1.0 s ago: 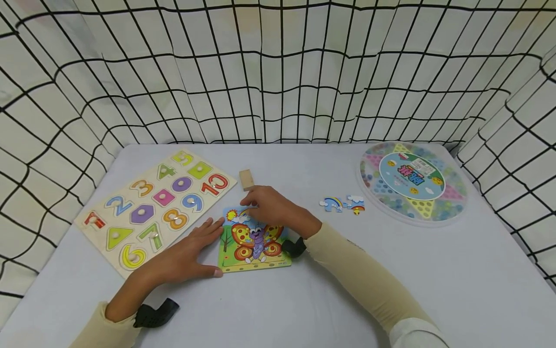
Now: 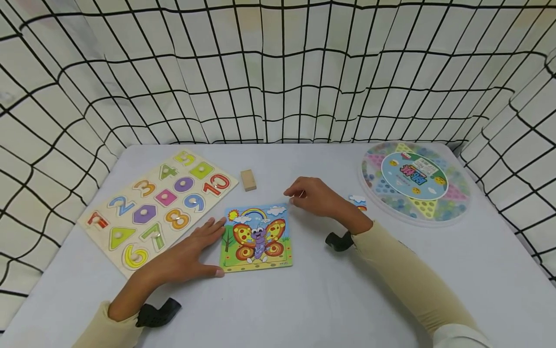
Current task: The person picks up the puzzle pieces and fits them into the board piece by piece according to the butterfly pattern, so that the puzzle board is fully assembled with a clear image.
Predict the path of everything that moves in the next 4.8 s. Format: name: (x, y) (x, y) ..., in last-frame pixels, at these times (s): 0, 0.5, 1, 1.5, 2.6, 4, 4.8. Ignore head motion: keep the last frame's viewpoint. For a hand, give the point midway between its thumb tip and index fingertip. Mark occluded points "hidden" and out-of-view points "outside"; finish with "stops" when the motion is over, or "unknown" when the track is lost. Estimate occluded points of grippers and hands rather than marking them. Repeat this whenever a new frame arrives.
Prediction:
rainbow jigsaw piece: (332, 204) (332, 204) (332, 204) (332, 204) (333, 203) (296, 202) (269, 209)
right hand: (277, 198) (295, 194) (309, 194) (322, 198) (324, 197) (285, 194) (260, 199)

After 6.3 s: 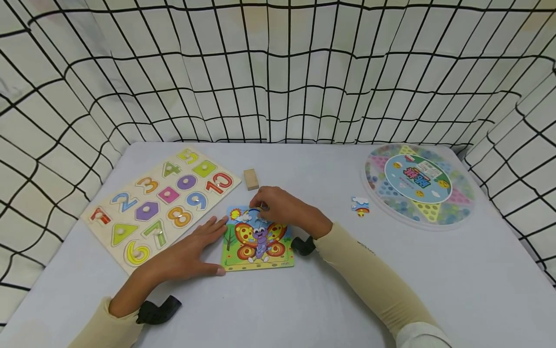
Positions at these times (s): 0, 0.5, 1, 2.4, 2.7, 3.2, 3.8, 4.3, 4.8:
right hand: (243, 213) (245, 215) (245, 215) (246, 215) (248, 214) (255, 212) (280, 204) (302, 199) (320, 196)

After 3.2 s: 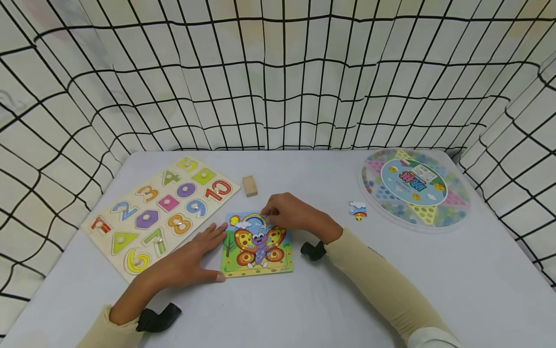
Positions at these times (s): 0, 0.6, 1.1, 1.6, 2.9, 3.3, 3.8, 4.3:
right hand: (254, 218) (279, 210) (300, 204) (318, 201) (341, 207) (342, 205) (342, 201) (337, 196)

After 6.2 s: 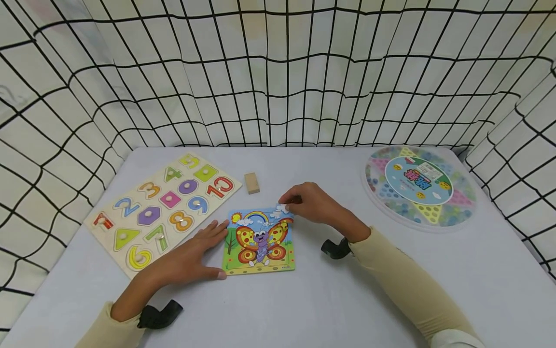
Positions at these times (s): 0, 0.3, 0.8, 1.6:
right hand: (273, 206) (267, 208) (262, 215) unknown

